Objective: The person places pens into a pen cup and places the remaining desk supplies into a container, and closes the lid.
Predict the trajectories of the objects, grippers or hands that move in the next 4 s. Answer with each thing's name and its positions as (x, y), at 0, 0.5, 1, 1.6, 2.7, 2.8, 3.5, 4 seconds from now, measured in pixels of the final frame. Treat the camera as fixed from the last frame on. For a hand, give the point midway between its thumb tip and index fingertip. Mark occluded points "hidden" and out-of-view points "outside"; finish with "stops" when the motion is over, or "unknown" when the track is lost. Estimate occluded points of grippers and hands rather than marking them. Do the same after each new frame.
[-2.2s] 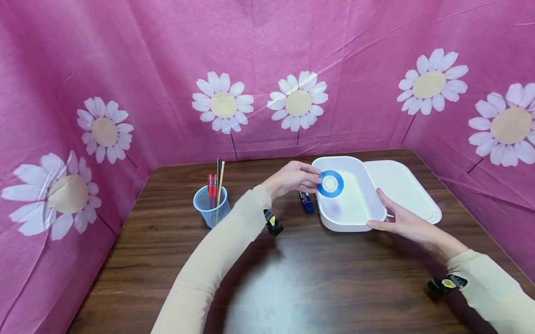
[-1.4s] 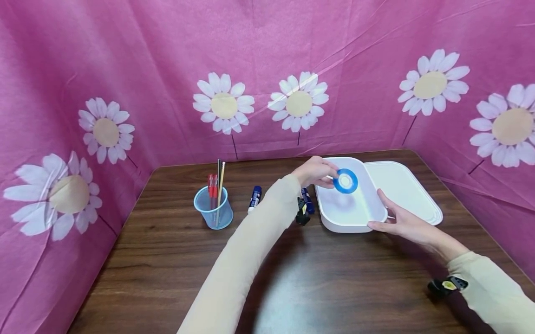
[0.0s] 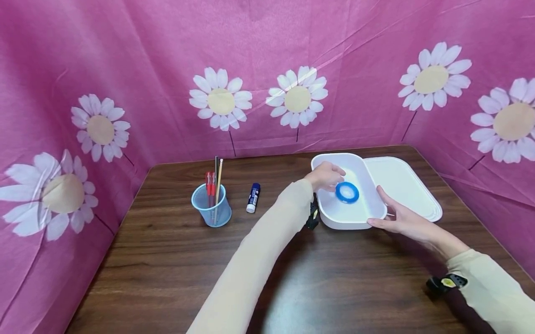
blue and white glue stick: (305, 199) (305, 199) (305, 199) (304, 197) (297, 200) (297, 199) (307, 189) (316, 180)
left hand: (352, 179) (333, 164) (308, 179) (312, 191) (311, 195) (311, 194) (318, 181) (327, 169)

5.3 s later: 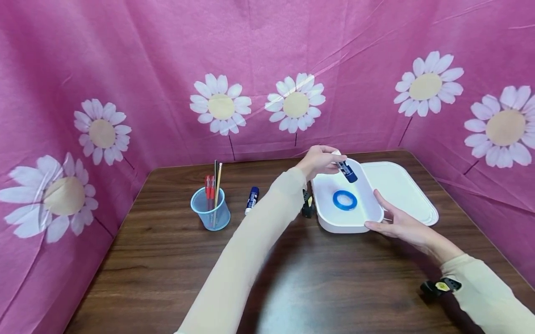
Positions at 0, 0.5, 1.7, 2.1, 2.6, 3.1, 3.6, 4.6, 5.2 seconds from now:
blue and white glue stick: (345, 168) (347, 177) (347, 183) stops
left hand: (351, 156) (349, 163) (348, 172) (347, 172) (346, 167) (321, 164) (276, 171) (262, 192) (263, 192)

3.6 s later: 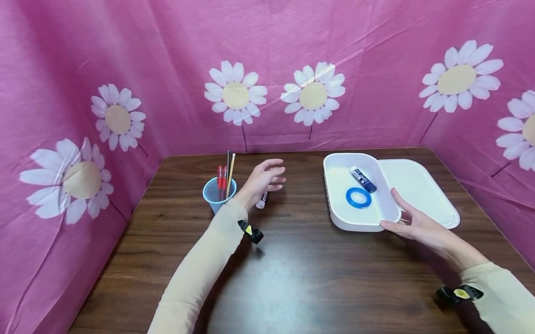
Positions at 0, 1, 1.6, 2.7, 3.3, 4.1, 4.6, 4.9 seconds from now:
blue and white glue stick: (262, 197) (265, 195) (270, 196) (293, 194) (316, 182) (349, 171) stops
left hand: (290, 165) (274, 185) (275, 186) (298, 187) (325, 175) (353, 161) stops

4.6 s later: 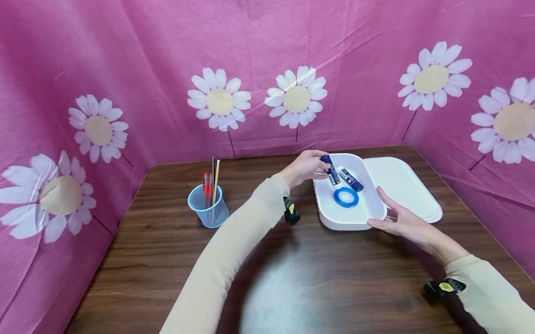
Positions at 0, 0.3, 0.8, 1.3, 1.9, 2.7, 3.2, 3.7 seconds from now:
blue and white glue stick: (331, 171) (331, 171) (329, 169) (332, 173) (335, 179) (341, 179) stops
left hand: (337, 161) (336, 161) (336, 158) (338, 161) (335, 162) (350, 161) (351, 171) (324, 179)
right hand: (384, 204) (383, 204) (384, 204) (383, 204) (384, 204) (433, 199) (464, 212) (452, 211)

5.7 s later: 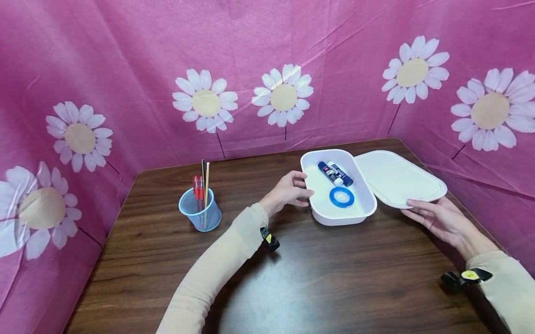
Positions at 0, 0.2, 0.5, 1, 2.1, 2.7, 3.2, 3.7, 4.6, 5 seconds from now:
white container lid: (398, 179) (402, 172) (402, 172) (405, 174) (400, 154) (392, 149) (376, 149) (355, 165) (340, 172) (339, 177)
left hand: (316, 185) (316, 185) (316, 186) (317, 185) (323, 174) (334, 172) (333, 165) (328, 152) (322, 167) (322, 170)
right hand: (422, 197) (430, 191) (428, 189) (421, 198) (417, 188) (418, 185) (416, 180) (405, 182) (379, 193) (382, 197)

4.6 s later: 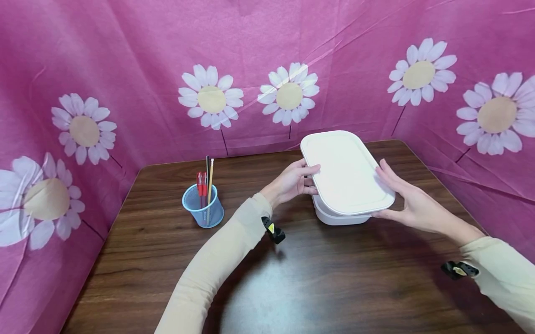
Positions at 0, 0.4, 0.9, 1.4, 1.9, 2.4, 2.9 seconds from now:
white container lid: (346, 172) (345, 176) (344, 182) stops
left hand: (328, 166) (327, 169) (328, 174) (325, 184) stops

